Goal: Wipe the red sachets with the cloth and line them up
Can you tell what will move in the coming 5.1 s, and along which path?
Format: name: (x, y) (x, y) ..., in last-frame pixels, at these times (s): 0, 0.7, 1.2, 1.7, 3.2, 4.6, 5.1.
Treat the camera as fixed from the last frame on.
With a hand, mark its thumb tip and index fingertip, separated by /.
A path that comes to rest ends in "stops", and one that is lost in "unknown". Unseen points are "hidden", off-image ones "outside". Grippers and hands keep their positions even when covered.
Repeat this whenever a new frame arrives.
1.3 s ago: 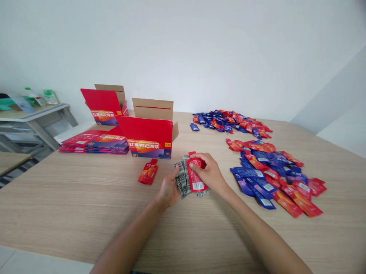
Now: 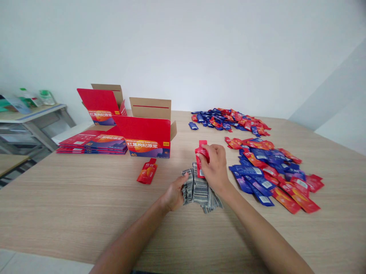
grey striped cloth: (198, 190) (190, 185) (178, 177) (187, 169) (190, 183) (177, 173) (197, 189)
red sachet: (202, 159) (196, 161) (183, 173) (176, 163) (186, 156) (184, 170) (210, 164)
left hand: (190, 173)/(202, 175) (183, 168)/(192, 164) (175, 164)/(182, 164) (167, 162)/(177, 159) (188, 170)/(186, 161) (178, 162)/(181, 162) (188, 171)/(196, 174)
right hand: (201, 154)/(199, 147) (191, 158)/(193, 157) (178, 175)/(178, 170) (175, 177)/(176, 159) (194, 157)/(195, 158) (190, 173)/(184, 168) (211, 173)/(202, 167)

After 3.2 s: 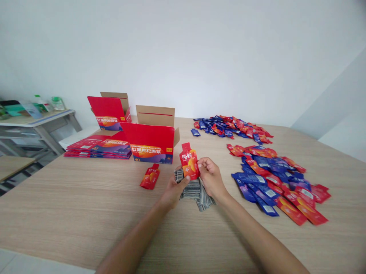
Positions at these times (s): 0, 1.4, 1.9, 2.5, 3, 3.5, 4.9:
grey striped cloth: (193, 190) (180, 179) (200, 196) (200, 204) (200, 204) (200, 204) (196, 196)
red sachet: (189, 162) (187, 176) (213, 170) (192, 171) (166, 168) (154, 176) (138, 181)
red sachet: (257, 167) (257, 167) (257, 167) (257, 167) (257, 167) (255, 165) (246, 157)
left hand: (191, 176)/(190, 167) (181, 168)/(184, 168) (191, 177)/(199, 180) (187, 171)/(189, 170) (163, 166)/(162, 170) (149, 172)/(149, 169) (187, 176)/(182, 178)
right hand: (197, 164)/(198, 165) (193, 180)/(187, 174) (214, 179)/(205, 173) (189, 170)/(187, 167) (220, 164)/(218, 165) (248, 168)/(255, 169) (241, 155)/(240, 153)

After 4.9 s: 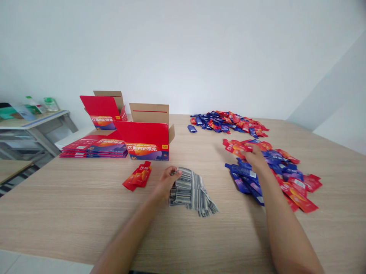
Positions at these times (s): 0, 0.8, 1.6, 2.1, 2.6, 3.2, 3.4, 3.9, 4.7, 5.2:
grey striped cloth: (192, 191) (183, 183) (183, 189) (172, 170) (174, 174) (176, 186) (177, 181) (182, 189) (174, 179) (177, 184)
red sachet: (240, 151) (184, 166) (178, 163) (169, 174) (172, 174) (181, 184) (185, 180) (188, 180) (173, 171) (174, 165)
left hand: (183, 172)/(178, 174) (174, 164)/(180, 166) (177, 165)/(185, 164) (162, 160)/(174, 159) (169, 162)/(180, 160) (178, 165)/(184, 169) (175, 165)/(185, 167) (181, 169)/(189, 170) (172, 164)/(183, 162) (173, 164)/(183, 165)
right hand: (236, 149)/(235, 147) (186, 174)/(184, 158) (179, 180)/(176, 158) (161, 203)/(170, 169) (169, 189)/(173, 161) (178, 172)/(178, 155) (179, 169)/(187, 151) (184, 165)/(183, 153) (166, 188)/(177, 158) (175, 182)/(177, 159)

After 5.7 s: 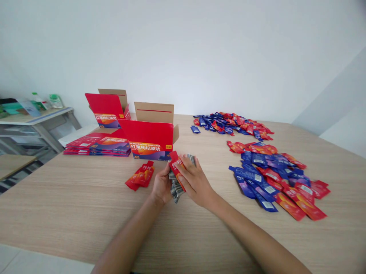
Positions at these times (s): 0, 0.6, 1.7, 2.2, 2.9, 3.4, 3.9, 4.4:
grey striped cloth: (178, 181) (189, 186) (191, 187) (181, 179) (177, 173) (174, 173) (178, 176) (180, 181)
red sachet: (178, 170) (193, 156) (192, 159) (191, 169) (182, 169) (192, 170) (184, 171) (189, 176)
left hand: (172, 164)/(181, 162) (181, 169)/(192, 171) (180, 168)/(190, 169) (173, 163)/(185, 162) (168, 161)/(180, 163) (164, 160)/(174, 158) (174, 165)/(178, 162) (179, 168)/(180, 168)
right hand: (181, 178)/(174, 164) (189, 165)/(190, 151) (191, 167)/(186, 157) (185, 187)/(183, 158) (194, 192)/(179, 177) (195, 165)/(190, 162) (191, 171)/(180, 159) (194, 175)/(181, 161)

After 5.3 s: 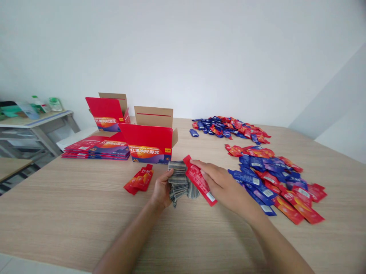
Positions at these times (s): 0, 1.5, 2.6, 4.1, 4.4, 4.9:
grey striped cloth: (181, 181) (175, 183) (179, 182) (190, 192) (193, 195) (193, 198)
red sachet: (199, 180) (183, 182) (187, 178) (200, 167) (198, 170) (198, 173)
left hand: (175, 170)/(179, 171) (177, 167)/(182, 168) (180, 169)/(185, 171) (188, 176)/(197, 180) stops
right hand: (205, 175)/(190, 164) (180, 181)/(177, 163) (185, 173)/(187, 158) (198, 163)/(199, 151) (198, 166)/(195, 153) (200, 174)/(193, 160)

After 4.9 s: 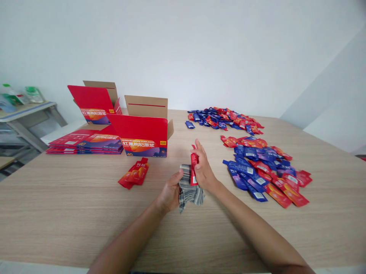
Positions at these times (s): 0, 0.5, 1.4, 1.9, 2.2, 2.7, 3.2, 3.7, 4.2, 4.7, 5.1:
grey striped cloth: (189, 190) (188, 187) (179, 168) (178, 173) (176, 179) (176, 176) (171, 163) (175, 172) stops
red sachet: (194, 165) (191, 163) (172, 165) (175, 162) (179, 161) (175, 157) (161, 172) (185, 155) (184, 155) (188, 152) (190, 152)
left hand: (185, 169)/(194, 172) (181, 166)/(190, 167) (163, 159)/(173, 157) (167, 160)/(178, 160) (171, 162)/(181, 160) (169, 162)/(180, 159) (156, 159)/(162, 156) (163, 158)/(174, 157) stops
right hand: (196, 167)/(189, 152) (187, 164)/(185, 152) (166, 189)/(168, 172) (172, 178)/(175, 161) (170, 178)/(179, 154) (179, 175)/(177, 161) (175, 186)/(168, 173) (199, 153)/(193, 149) (192, 157)/(190, 152) (198, 153)/(195, 150) (205, 153)/(195, 151)

